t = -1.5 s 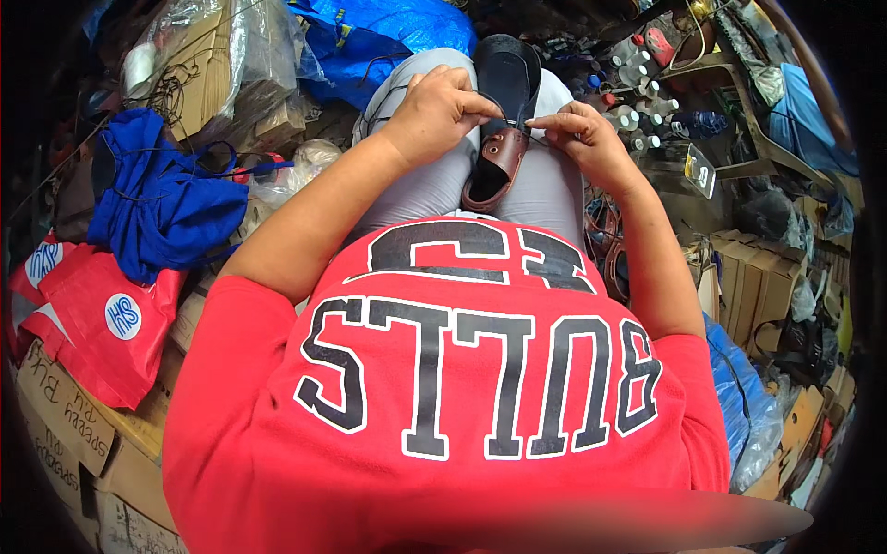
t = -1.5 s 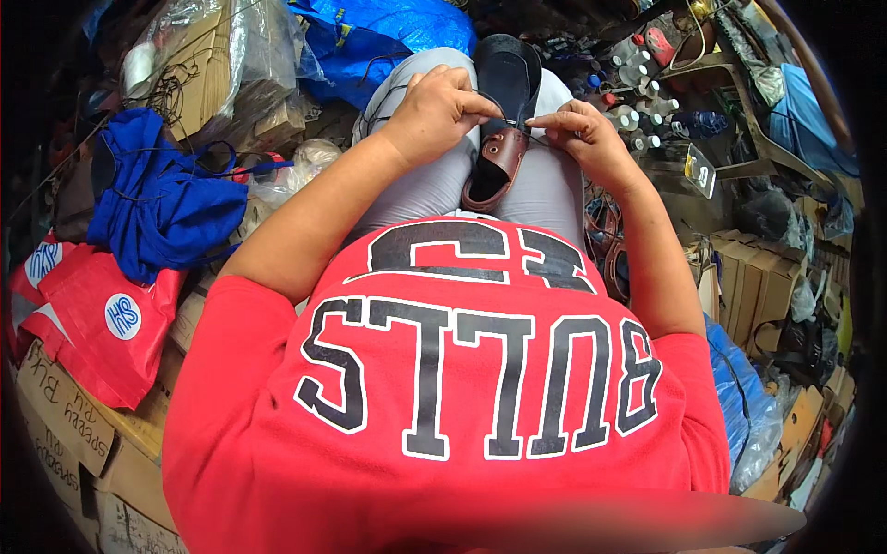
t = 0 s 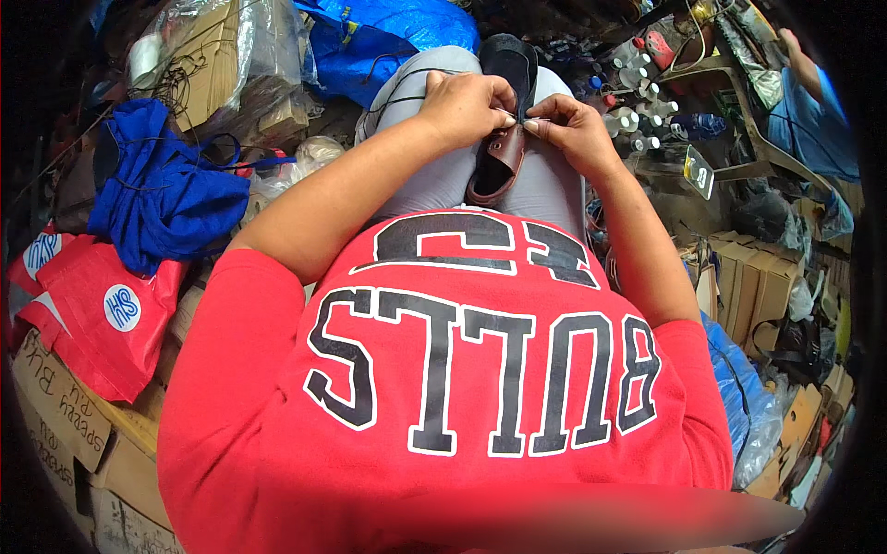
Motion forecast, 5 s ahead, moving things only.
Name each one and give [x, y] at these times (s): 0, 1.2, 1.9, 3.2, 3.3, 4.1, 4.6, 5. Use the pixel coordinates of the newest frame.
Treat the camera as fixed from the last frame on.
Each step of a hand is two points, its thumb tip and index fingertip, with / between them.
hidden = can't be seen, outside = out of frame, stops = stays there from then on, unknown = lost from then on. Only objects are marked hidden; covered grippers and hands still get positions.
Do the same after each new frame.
black stitching thread: [520, 120] [527, 114] [550, 96] [538, 122] [545, 118] [544, 116] [538, 116] [534, 115]
left hand: [508, 125]/[506, 113] [498, 118]/[497, 113] outside/[409, 17] [396, 76]/[362, 88] [297, 49]/[276, 72] [262, 16]/outside [519, 108]/[528, 62] [513, 113]/[523, 103]
right hand: [528, 125]/[528, 118] [546, 122]/[545, 121] [650, 51]/[625, 51] [614, 147]/[615, 156] [661, 167]/[660, 176] [568, 113]/[566, 107] [551, 121]/[548, 115] [546, 130]/[538, 120]

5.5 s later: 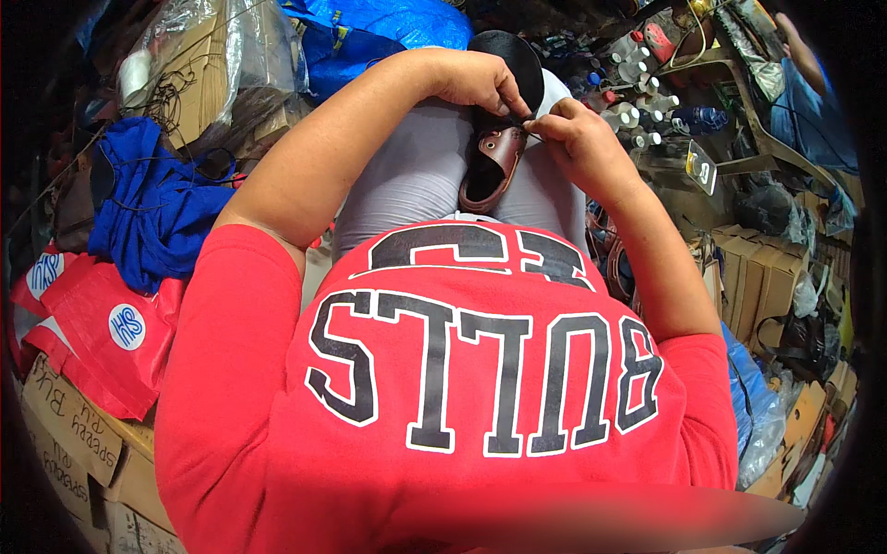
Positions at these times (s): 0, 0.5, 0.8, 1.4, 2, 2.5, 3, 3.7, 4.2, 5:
black stitching thread: [527, 125] [515, 116] [519, 134] [515, 134] [521, 161] [521, 161] [545, 144] [523, 144] [503, 135] [505, 134]
left hand: [500, 117]/[523, 116] [504, 105]/[520, 84] [472, 118]/[476, 83] [356, 22]/[356, 52] [434, 135]/[415, 78] [490, 186]/[511, 149] [535, 109]/[537, 87] [531, 115]/[531, 101] [508, 122]/[535, 108] [521, 127]/[548, 114]
right hand: [551, 137]/[532, 127] [530, 124]/[523, 121] [547, 137]/[545, 128] [624, 103]/[619, 135] [562, 107]/[568, 53] [542, 104]/[557, 114] [659, 187]/[662, 175] [578, 152]/[587, 160] [559, 148]/[550, 137] [559, 145]/[552, 135]

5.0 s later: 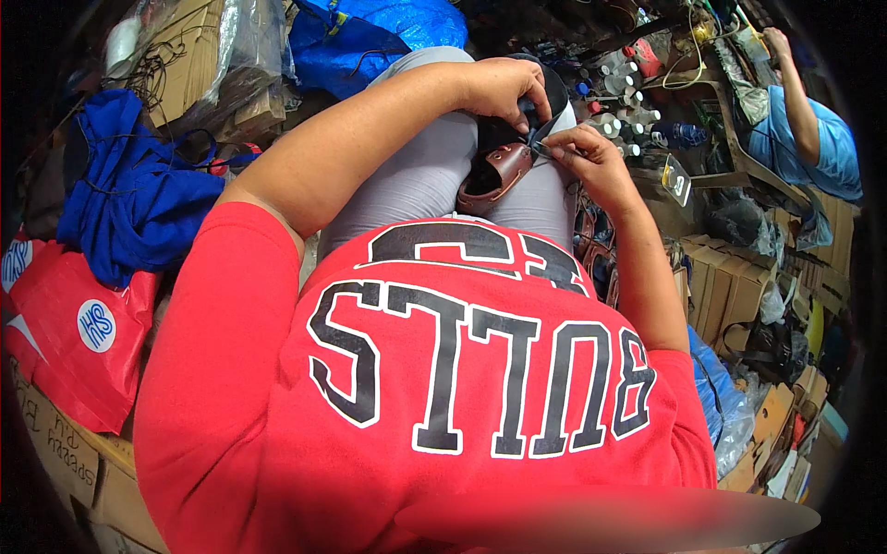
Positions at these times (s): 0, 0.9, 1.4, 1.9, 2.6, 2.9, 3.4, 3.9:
black stitching thread: [536, 144] [552, 147] [553, 152] [550, 149] [550, 160] [550, 162] [565, 158] [588, 163]
left hand: [516, 132]/[543, 122] [475, 130]/[485, 125] [486, 124]/[502, 122] [489, 127]/[502, 125] [493, 132]/[501, 121] [505, 132]/[507, 123] [486, 127]/[485, 123] [493, 126]/[494, 122]
right hand: [552, 152]/[546, 142] [546, 166]/[534, 143] [552, 149]/[536, 137] [553, 150]/[533, 137] [531, 146]/[526, 132] [525, 134]/[527, 131] [553, 169]/[560, 162] [582, 155]/[582, 152]

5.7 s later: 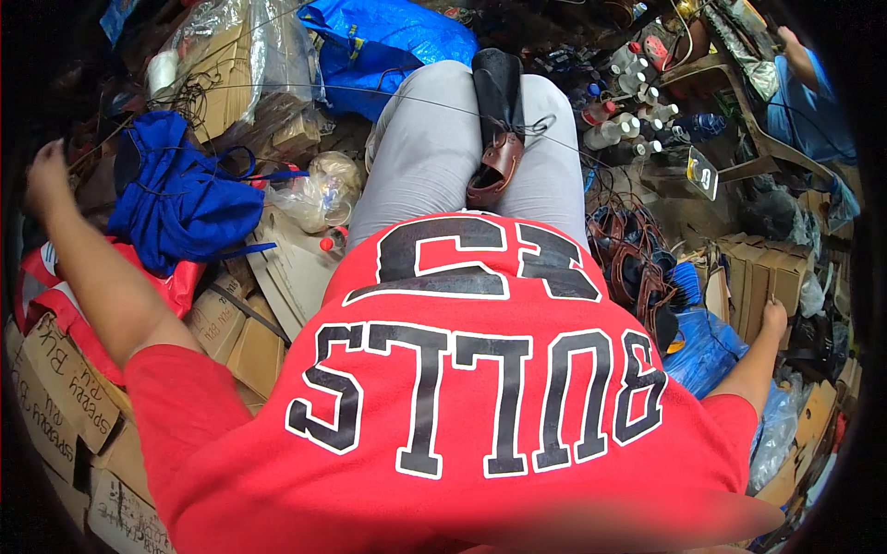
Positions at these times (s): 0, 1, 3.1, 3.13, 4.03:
left hand: [57, 140]/[48, 147] [269, 90]/[259, 83] [454, 143]/[455, 123] [447, 140]/[447, 122] [397, 62]/[398, 90]
right hand: [764, 286]/[769, 281] [655, 176]/[649, 164] [543, 148]/[550, 149] [553, 136]/[558, 139] [606, 108]/[604, 133]

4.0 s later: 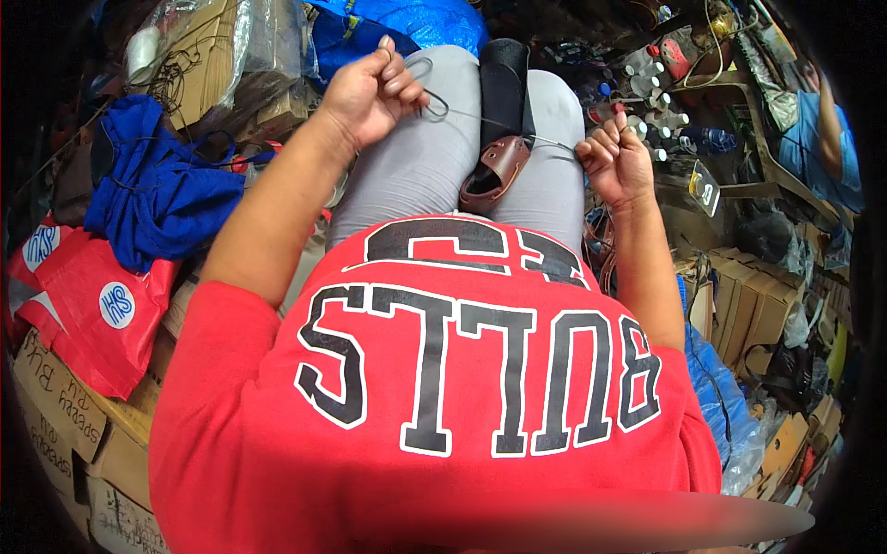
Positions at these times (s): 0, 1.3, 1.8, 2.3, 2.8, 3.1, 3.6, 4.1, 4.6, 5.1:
brown and black leather shoe: [503, 130] [519, 134] [521, 139] [521, 138] [517, 136] [517, 136] [516, 131] [518, 128] [514, 125] [508, 122]
black stitching thread: [531, 137] [550, 158] [552, 151] [553, 156] [550, 152] [548, 146] [542, 137] [554, 145] [552, 139] [544, 135]
left hand: [389, 43]/[387, 76] [510, 187]/[503, 156] [551, 127]/[559, 98] [548, 124]/[554, 113] [543, 119]/[556, 118] [535, 126]/[557, 121] [527, 125]/[555, 114] [500, 129]/[507, 119] [490, 101]/[509, 90] [412, 9]/[407, 52]
right hand: [624, 112]/[618, 140] [545, 111]/[559, 111] [549, 156]/[568, 170] [574, 168]/[567, 151] [568, 159]/[562, 146] [568, 159]/[560, 144] [554, 149]/[556, 137] [589, 153]/[593, 155] [633, 135]/[626, 156] [624, 130]/[620, 156]

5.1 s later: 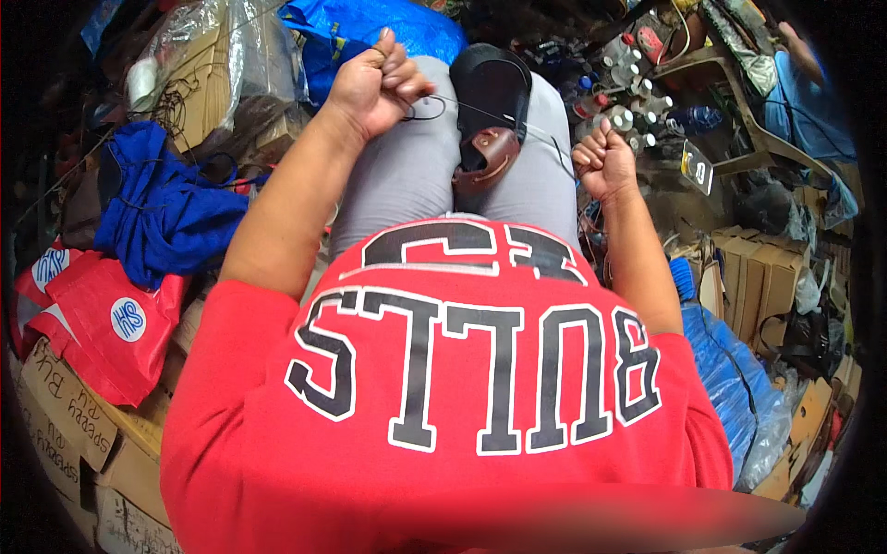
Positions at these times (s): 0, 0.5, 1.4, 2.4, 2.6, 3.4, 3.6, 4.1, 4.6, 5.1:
left hand: [390, 26]/[390, 65] [279, 65]/[281, 61] [486, 116]/[500, 116] [488, 118]/[501, 116] [493, 116]/[505, 113] [503, 124]/[505, 114] [501, 122]/[501, 114] [498, 116]/[500, 115] [489, 120]/[492, 117] [348, 79]/[350, 79]
right hand: [606, 117]/[604, 143] [611, 175]/[614, 149] [556, 140]/[532, 125] [555, 142]/[532, 125] [553, 142]/[531, 123] [527, 133]/[525, 120] [532, 133]/[532, 127] [575, 148]/[577, 151] [553, 129]/[552, 127] [630, 127]/[624, 123]

